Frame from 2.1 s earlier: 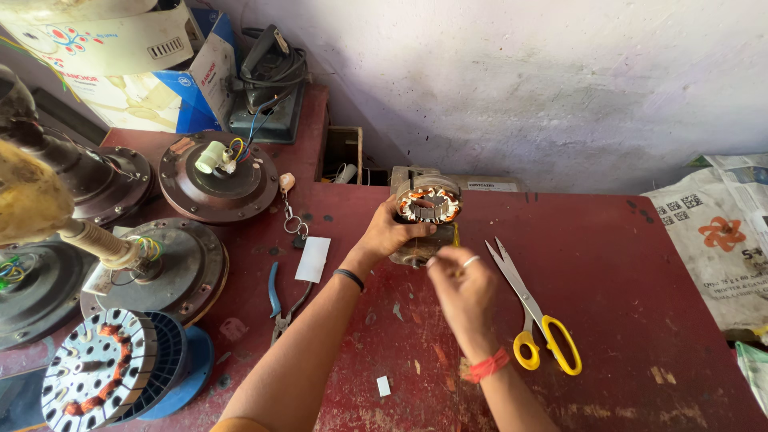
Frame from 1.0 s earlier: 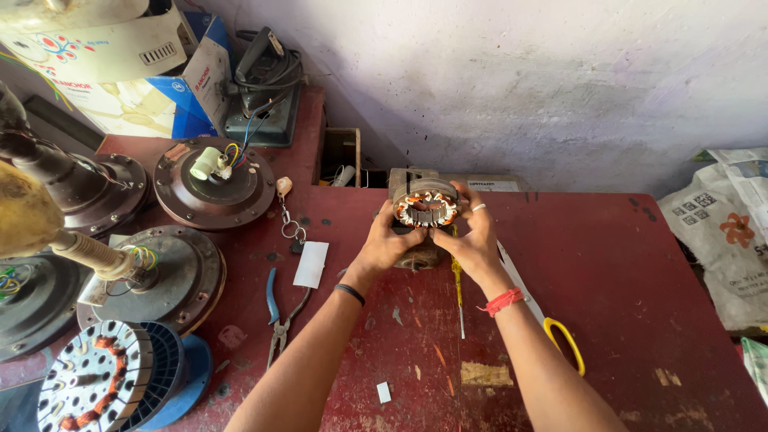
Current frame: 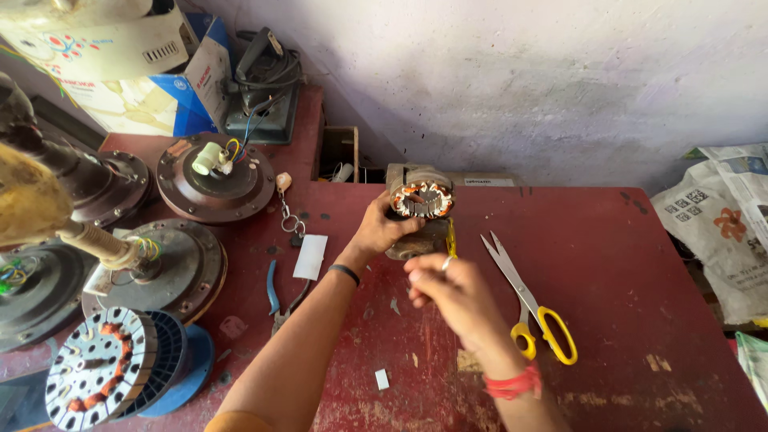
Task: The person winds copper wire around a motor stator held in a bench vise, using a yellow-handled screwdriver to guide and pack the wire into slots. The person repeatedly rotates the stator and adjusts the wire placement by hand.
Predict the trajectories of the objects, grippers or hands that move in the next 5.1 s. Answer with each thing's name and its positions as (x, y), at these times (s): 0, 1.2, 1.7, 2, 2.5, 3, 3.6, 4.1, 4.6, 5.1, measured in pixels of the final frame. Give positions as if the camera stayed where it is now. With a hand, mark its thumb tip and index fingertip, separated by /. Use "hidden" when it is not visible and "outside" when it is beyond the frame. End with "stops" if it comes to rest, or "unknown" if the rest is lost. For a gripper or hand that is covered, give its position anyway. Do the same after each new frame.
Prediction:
copper wire strand: (414, 288) (501, 216) (552, 245) (448, 355) (569, 266) (587, 276) (498, 242) (544, 262) (571, 260) (520, 246)
left hand: (422, 224)/(419, 203) (422, 223)/(420, 203) (413, 217)/(414, 203) (398, 220)/(416, 203) (422, 228)/(420, 202) (423, 228)/(420, 204) (419, 228)/(414, 206) (419, 226)/(417, 204) (419, 228)/(420, 203) (385, 186)/(410, 190)
right hand: (415, 275)/(406, 271) (472, 233)/(456, 251) (420, 231)/(431, 218) (412, 229)/(422, 215) (422, 246)/(423, 241) (448, 235)/(449, 227) (424, 211)/(426, 208) (434, 221)/(435, 211) (440, 229)/(443, 223) (418, 213)/(421, 202)

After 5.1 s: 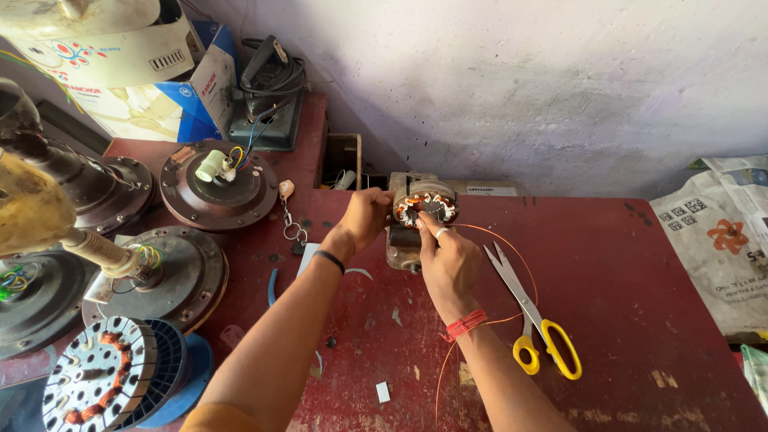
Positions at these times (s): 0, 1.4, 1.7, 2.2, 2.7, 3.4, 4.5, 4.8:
copper wire strand: (523, 259) (489, 250) (483, 261) (471, 262) (446, 356) (441, 354) (435, 361) (432, 359)
left hand: (388, 195)/(412, 200) (392, 187)/(397, 199) (392, 189)/(385, 201) (386, 208)/(406, 211) (406, 232)/(415, 213) (420, 228)/(417, 206) (423, 234)/(418, 209) (418, 235)/(414, 210)
right hand: (421, 224)/(423, 213) (410, 233)/(414, 226) (415, 234)/(417, 226) (413, 242)/(415, 232) (425, 243)/(425, 234) (429, 237)/(427, 226) (430, 237)/(439, 226) (431, 236)/(440, 234)

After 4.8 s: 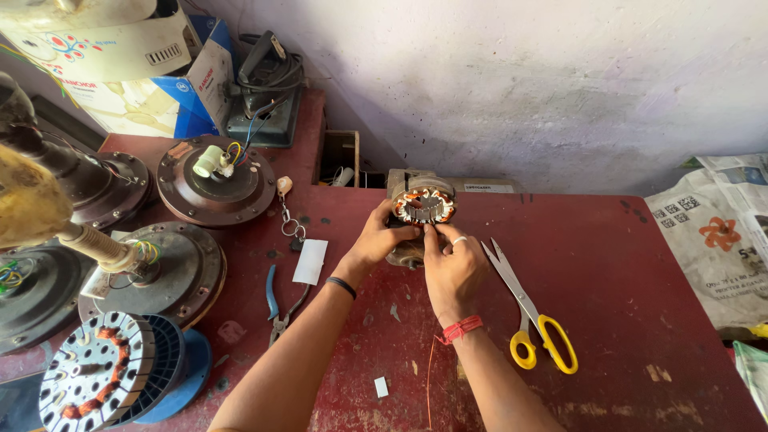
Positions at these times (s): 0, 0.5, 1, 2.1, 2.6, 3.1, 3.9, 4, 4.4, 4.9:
copper wire strand: (431, 354) (432, 353) (431, 353) (411, 315) (416, 334) (416, 337) (402, 336) (403, 336) (406, 337) (405, 350)
left hand: (416, 230)/(413, 206) (418, 225)/(412, 205) (417, 223)/(411, 203) (429, 233)/(420, 208) (429, 233)/(421, 211) (432, 241)/(422, 209) (426, 237)/(420, 197) (424, 237)/(419, 191) (427, 230)/(420, 196) (425, 231)/(423, 201)
right hand: (430, 231)/(438, 229) (432, 226)/(438, 226) (423, 227)/(432, 228) (409, 295)/(404, 306) (415, 356)/(426, 383) (412, 363)/(427, 389) (402, 390)/(412, 393) (405, 393)/(411, 390) (406, 397)/(414, 401) (452, 299)/(464, 313)

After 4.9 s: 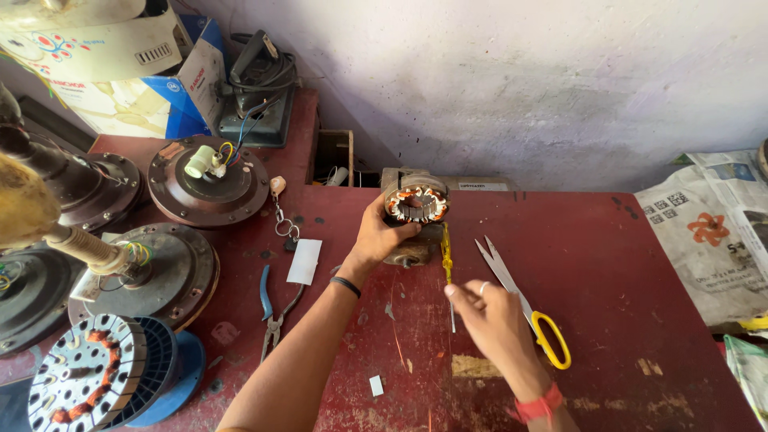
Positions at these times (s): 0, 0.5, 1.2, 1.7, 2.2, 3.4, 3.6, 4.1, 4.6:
yellow-handled screwdriver: (448, 270) (451, 263) (480, 266) (484, 256) (490, 267) (453, 131) stops
right hand: (446, 297)/(458, 311) (448, 295)/(449, 294) (434, 233)/(442, 235) (439, 229)/(441, 236) (443, 233)/(444, 239) (433, 185)/(433, 189) (428, 186)/(428, 191) stops

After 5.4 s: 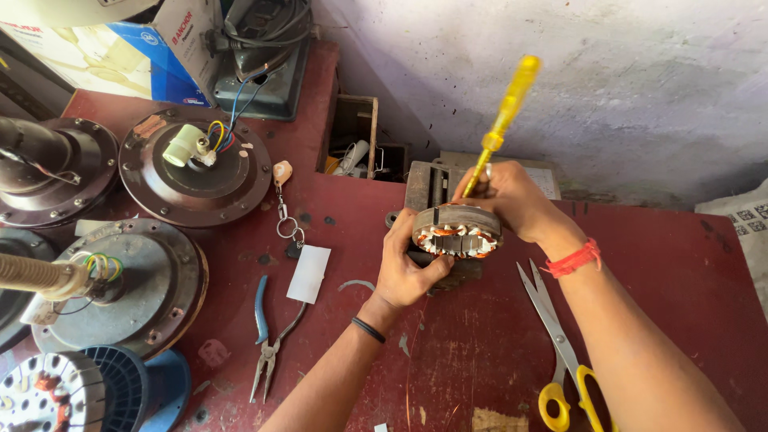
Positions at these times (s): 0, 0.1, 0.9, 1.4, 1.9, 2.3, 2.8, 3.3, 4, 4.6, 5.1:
yellow-handled screwdriver: (497, 132) (483, 129) (476, 124) (469, 142) (589, 198) (515, 330) (532, 389) outside stops
copper wire strand: (408, 402) (408, 402) (408, 402) (408, 402) (408, 402) (408, 402) (408, 402) (408, 402) (408, 402) (408, 402) (370, 396)
left hand: (449, 261)/(446, 228) (448, 261)/(445, 227) (449, 260)/(447, 226) (448, 259)/(448, 226) (449, 259)/(448, 230) (446, 256)/(450, 225) (449, 253)/(450, 226) (447, 254)/(449, 226) (446, 249)/(448, 222) (454, 282)/(417, 205) outside/(389, 398)
right hand: (456, 207)/(458, 203) (449, 204)/(452, 202) (450, 203)/(453, 203) (452, 208)/(452, 205) (507, 196)/(513, 203) (486, 342)/(493, 350) (459, 251)/(479, 220) (454, 255)/(481, 214) (457, 254)/(481, 221) (456, 264)/(478, 218) (453, 261)/(478, 218)

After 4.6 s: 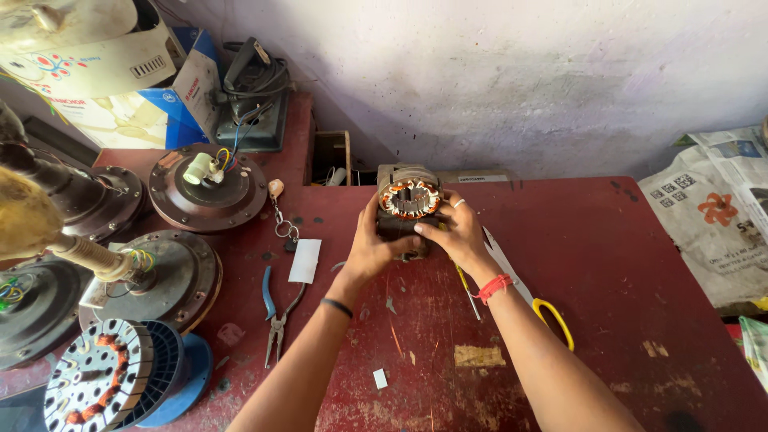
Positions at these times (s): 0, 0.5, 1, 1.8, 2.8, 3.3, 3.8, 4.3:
copper wire strand: (396, 340) (365, 344) (385, 338) (418, 349) (477, 369) (440, 370) (396, 232) (428, 212)
left hand: (419, 243)/(382, 190) (385, 382)/(382, 347) (371, 363)/(355, 332) (391, 269)/(416, 282) (386, 275)/(403, 291) (390, 302)/(408, 308) (378, 231)/(390, 259) (400, 218)/(409, 240)
right hand: (418, 228)/(432, 194) (416, 227)/(432, 195) (428, 223)/(446, 202) (447, 408)/(438, 365) (453, 257)/(452, 238) (401, 238)/(401, 229) (408, 222)/(410, 225) (456, 202)/(454, 197)

